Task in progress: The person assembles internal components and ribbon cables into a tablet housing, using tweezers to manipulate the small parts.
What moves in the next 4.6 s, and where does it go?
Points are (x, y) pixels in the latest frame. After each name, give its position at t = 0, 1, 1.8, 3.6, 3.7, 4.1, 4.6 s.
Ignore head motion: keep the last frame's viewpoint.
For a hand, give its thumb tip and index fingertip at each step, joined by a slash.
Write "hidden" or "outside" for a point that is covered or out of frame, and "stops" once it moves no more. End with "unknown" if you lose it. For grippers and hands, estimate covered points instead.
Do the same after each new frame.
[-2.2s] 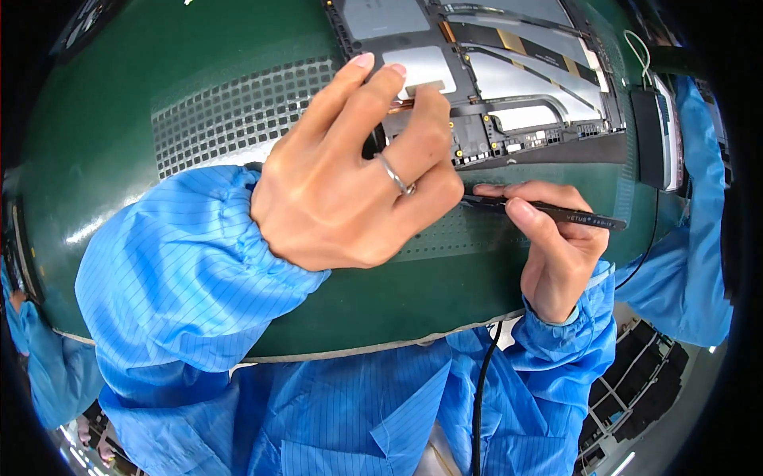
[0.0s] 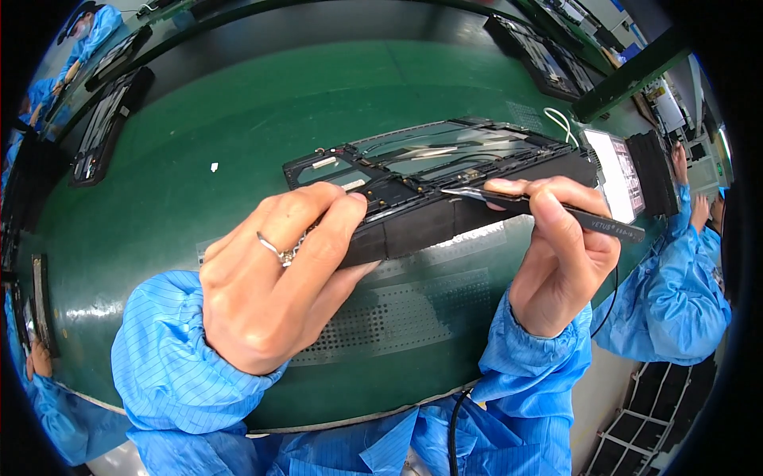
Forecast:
black tweezers: (542, 209) (595, 258) (506, 237) (562, 96) (567, 94) (529, 72) (565, 70)
tablet housing in black tray: hidden (415, 140) (150, 106) stops
tablet housing in black tray: (528, 55) (528, 55) (528, 55) (528, 55) (528, 55) (493, 45) (543, 67)
right hand: (541, 208)/(535, 188) (587, 260)/(593, 231) (495, 235)/(497, 219) (562, 96)/(554, 92) (565, 85)/(558, 82) (519, 57)/(519, 56) (577, 69)/(564, 58)

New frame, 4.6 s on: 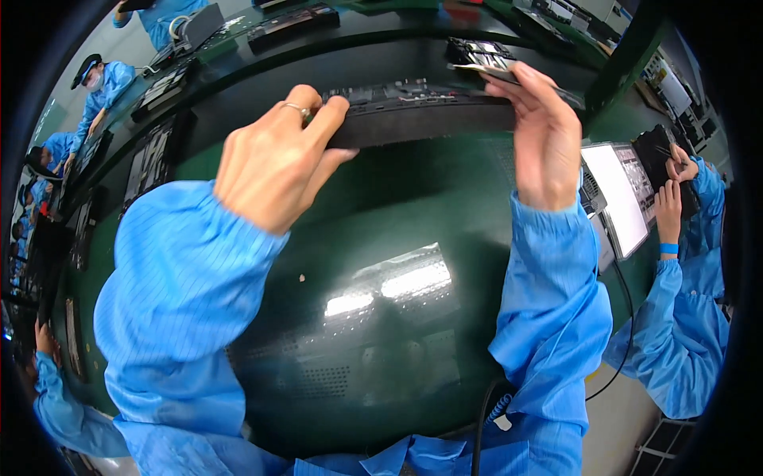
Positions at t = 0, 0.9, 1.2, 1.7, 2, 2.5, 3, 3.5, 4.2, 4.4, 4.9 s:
black tweezers: (519, 81) outside outside outside (362, 473) (391, 459) (672, 262) (513, 146) (420, 373) (412, 374) (404, 375)
tablet housing in black tray: (417, 113) (207, 463) (196, 454) (196, 447) (203, 445) (224, 432) (404, 324) (368, 237) (339, 326) (331, 328) (302, 322)
left hand: (328, 155)/(338, 105) (271, 414)/(231, 399) (269, 414)/(226, 399) (272, 411)/(231, 397) (277, 410)/(240, 396) (283, 404)/(272, 406) (312, 276)/(288, 217) (267, 294)/(254, 264) (343, 357)/(347, 337) (338, 358)/(341, 338) (302, 355)/(307, 332)
right hand: (533, 76)/(515, 65) outside/(369, 457) outside/(346, 451) outside/(351, 453) outside/(359, 450) (384, 465)/(378, 429) (656, 249)/(672, 205) (553, 156)/(542, 139) (403, 378)/(401, 370) (394, 379)/(392, 371) (406, 374)/(400, 365)

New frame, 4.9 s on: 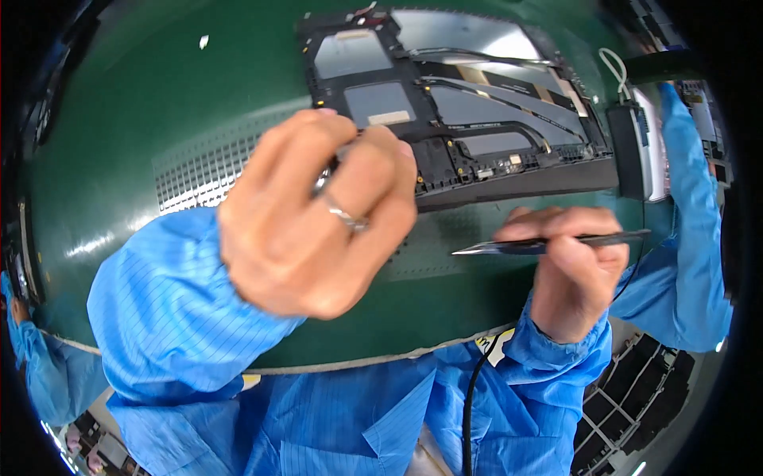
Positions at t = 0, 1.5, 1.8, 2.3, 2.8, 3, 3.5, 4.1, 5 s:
black tweezers: (548, 244) (661, 168) (622, 227) (685, 191) (555, 153) (525, 150) (456, 129) (457, 126) outside
tablet housing in black tray: (453, 113) hidden hidden (492, 90) outside (135, 7) (114, 30) stops
right hand: (556, 242)/(539, 229) (652, 167)/(647, 137) (604, 208)/(651, 182) (707, 233)/(708, 183) (547, 156)/(547, 129) (502, 145)/(502, 125) (438, 129)/(432, 118) (440, 125)/(434, 118) outside

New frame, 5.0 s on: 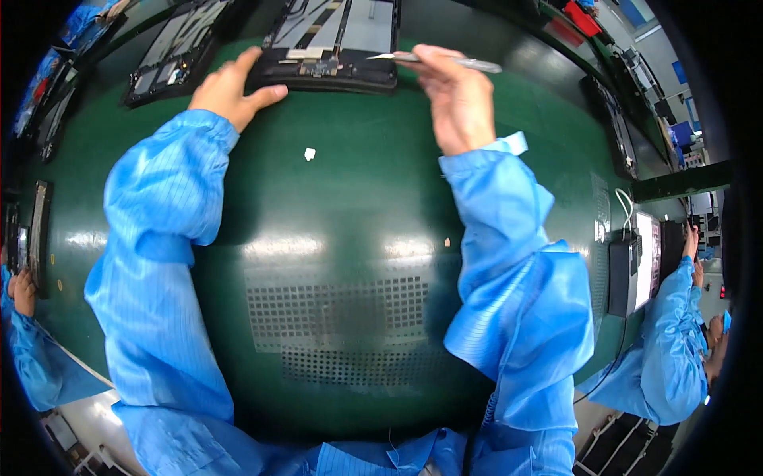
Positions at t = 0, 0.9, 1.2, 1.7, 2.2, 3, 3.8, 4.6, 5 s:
black tweezers: (435, 59) (693, 289) (669, 374) (662, 364) (660, 358) (695, 324) hidden (586, 321) (590, 314)
tablet housing in black tray: (334, 43) (560, 258) (630, 329) (626, 329) (629, 320) (621, 253) (568, 244) (566, 267) (572, 263)
left hand: (285, 93)/(265, 49) (566, 367)/(649, 319) (538, 368)/(615, 336) (550, 359)/(616, 337) (564, 350)/(619, 329) (618, 344)/(668, 304) (544, 284)/(585, 265) (535, 295)/(554, 287) (535, 292)/(556, 283)
right hand: (427, 54)/(425, 52) (703, 306)/(707, 288) (671, 383)/(682, 359) (657, 367)/(664, 353) (656, 359)/(663, 347) (685, 299)/(704, 283) (675, 264)/(674, 249) (572, 321)/(572, 311) (577, 316)/(576, 308)

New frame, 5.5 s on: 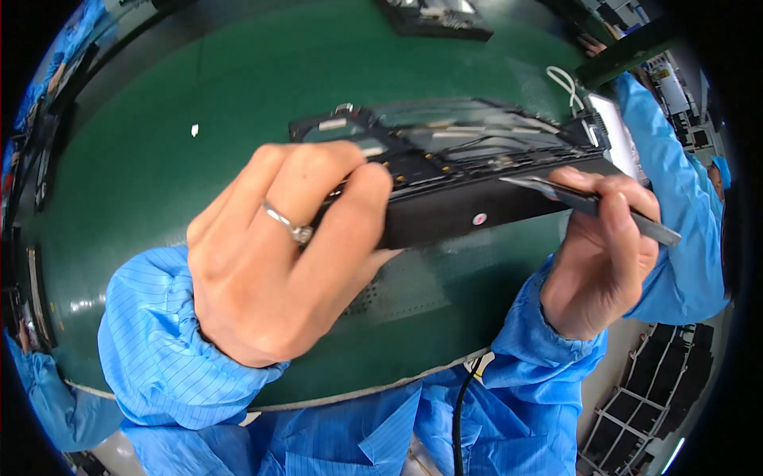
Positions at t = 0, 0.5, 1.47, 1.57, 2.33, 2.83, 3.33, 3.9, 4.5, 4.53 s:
black tweezers: (590, 205) (568, 243) (559, 308) (592, 309) (412, 215) (362, 209) (365, 209) (349, 171) outside outside
tablet housing in black tray: (447, 173) (422, 188) (443, 178) (437, 180) hidden hidden hidden (82, 100) stops
tablet housing in black tray: (436, 18) (436, 18) (436, 18) (436, 18) (436, 18) (436, 18) (436, 18) (436, 18) (174, 31) (171, 29)
left hand: (342, 249)/(368, 181) (285, 290)/(272, 224) (322, 270)/(331, 200) (308, 277)/(335, 210) (170, 63)/(155, 31) (274, 305)/(292, 252) unknown
right hand: (615, 228)/(599, 190) (568, 241)/(558, 211) (509, 288)/(589, 283) (551, 312)/(623, 295) (399, 216)/(400, 195) (347, 212)/(344, 201) (351, 212)/(350, 203) (356, 158)/(349, 157) outside outside

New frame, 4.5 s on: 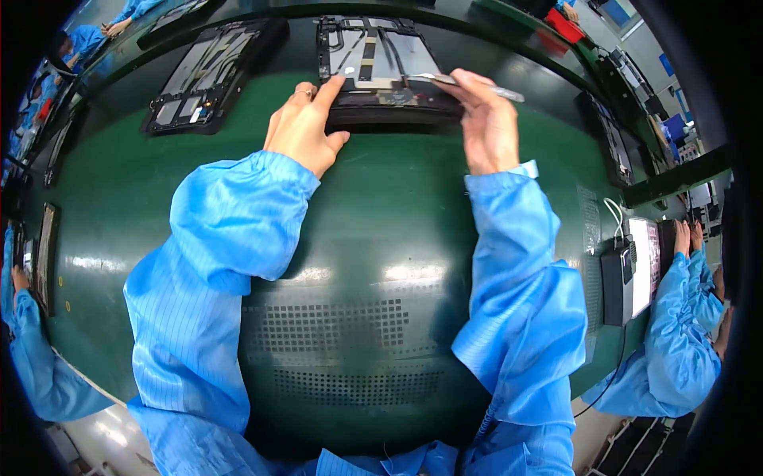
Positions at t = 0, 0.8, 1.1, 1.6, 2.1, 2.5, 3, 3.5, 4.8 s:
black tweezers: (467, 86) (659, 389) (651, 380) (659, 361) (667, 349) (679, 339) (689, 260) (649, 247) (554, 354)
tablet housing in black tray: (381, 71) (631, 381) (638, 382) (646, 355) (659, 337) (662, 320) (624, 244) (583, 277) (545, 323)
left hand: (343, 130)/(338, 77) (525, 383)/(578, 362) (524, 381)/(581, 354) (558, 362)/(603, 338) (573, 352)/(621, 326) (593, 342)/(637, 336) (561, 228)/(595, 201) (547, 318)/(579, 296) (500, 348)/(520, 339)
right hand: (463, 78)/(459, 74) (667, 396)/(676, 377) (645, 382)/(653, 370) (656, 362)/(662, 351) (659, 350)/(672, 337) (672, 338)/(679, 322) (686, 274)/(691, 255) (659, 267)/(654, 253) (555, 355)/(550, 352)

